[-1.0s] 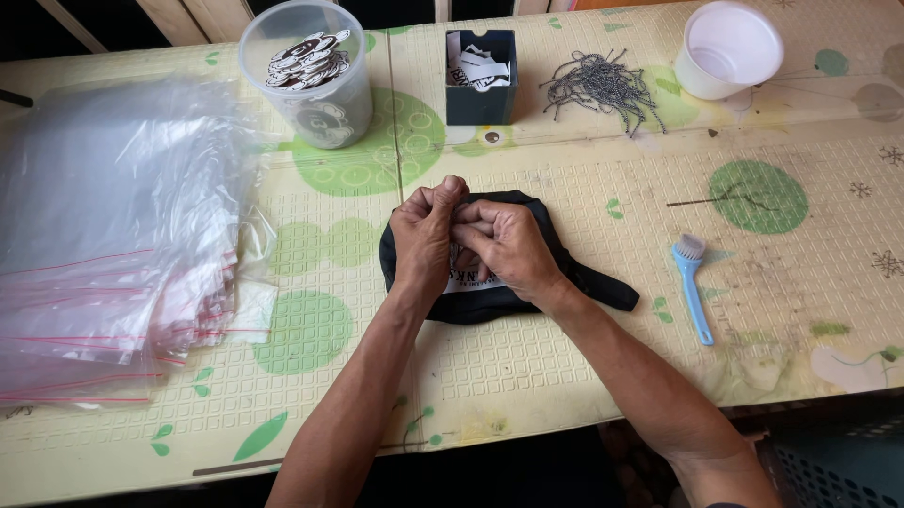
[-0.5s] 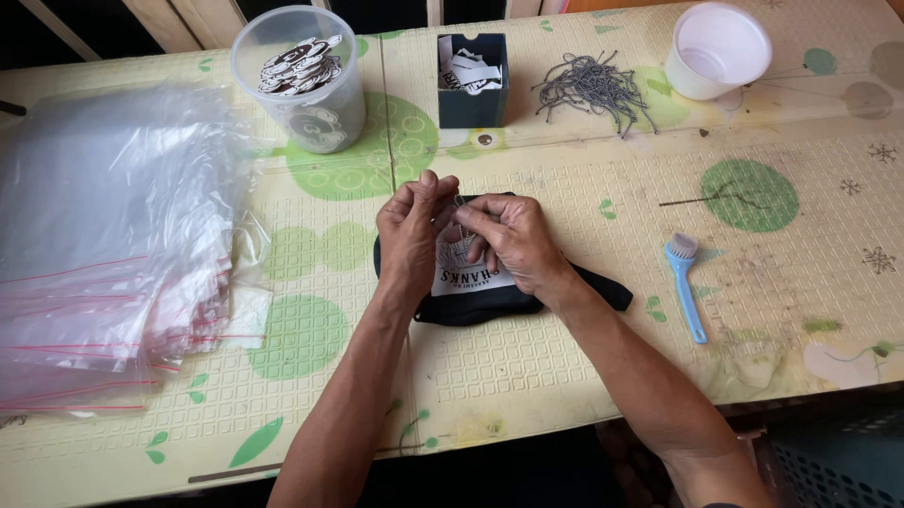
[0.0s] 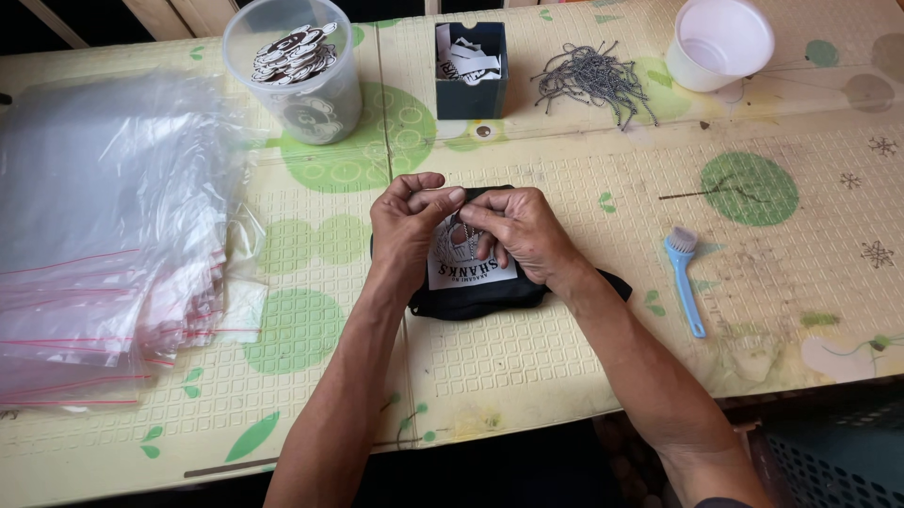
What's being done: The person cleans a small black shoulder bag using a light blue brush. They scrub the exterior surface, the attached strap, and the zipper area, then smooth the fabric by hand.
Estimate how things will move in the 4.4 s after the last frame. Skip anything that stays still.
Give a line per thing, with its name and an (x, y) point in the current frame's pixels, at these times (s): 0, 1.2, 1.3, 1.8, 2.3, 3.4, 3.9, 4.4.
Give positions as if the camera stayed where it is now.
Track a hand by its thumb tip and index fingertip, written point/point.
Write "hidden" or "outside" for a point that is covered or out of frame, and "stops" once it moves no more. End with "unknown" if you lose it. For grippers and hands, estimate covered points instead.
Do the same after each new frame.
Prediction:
thin dark tag string: (463, 214) (467, 200) (469, 199) (481, 200) (486, 210) (607, 272) (612, 326) (588, 319)
left hand: (465, 195)/(442, 181) (460, 191)/(439, 190) (460, 192)/(442, 192) (470, 197)/(444, 179) (462, 197)/(443, 185) (539, 271)/(543, 257) (520, 312)/(523, 307) (517, 295)/(525, 291)
right hand: (461, 210)/(456, 218) (469, 200)/(463, 194) (474, 197)/(468, 195) (480, 195)/(476, 197) (468, 212)/(472, 194) (585, 254)/(585, 255) (591, 308)/(595, 311) (569, 305)/(574, 308)

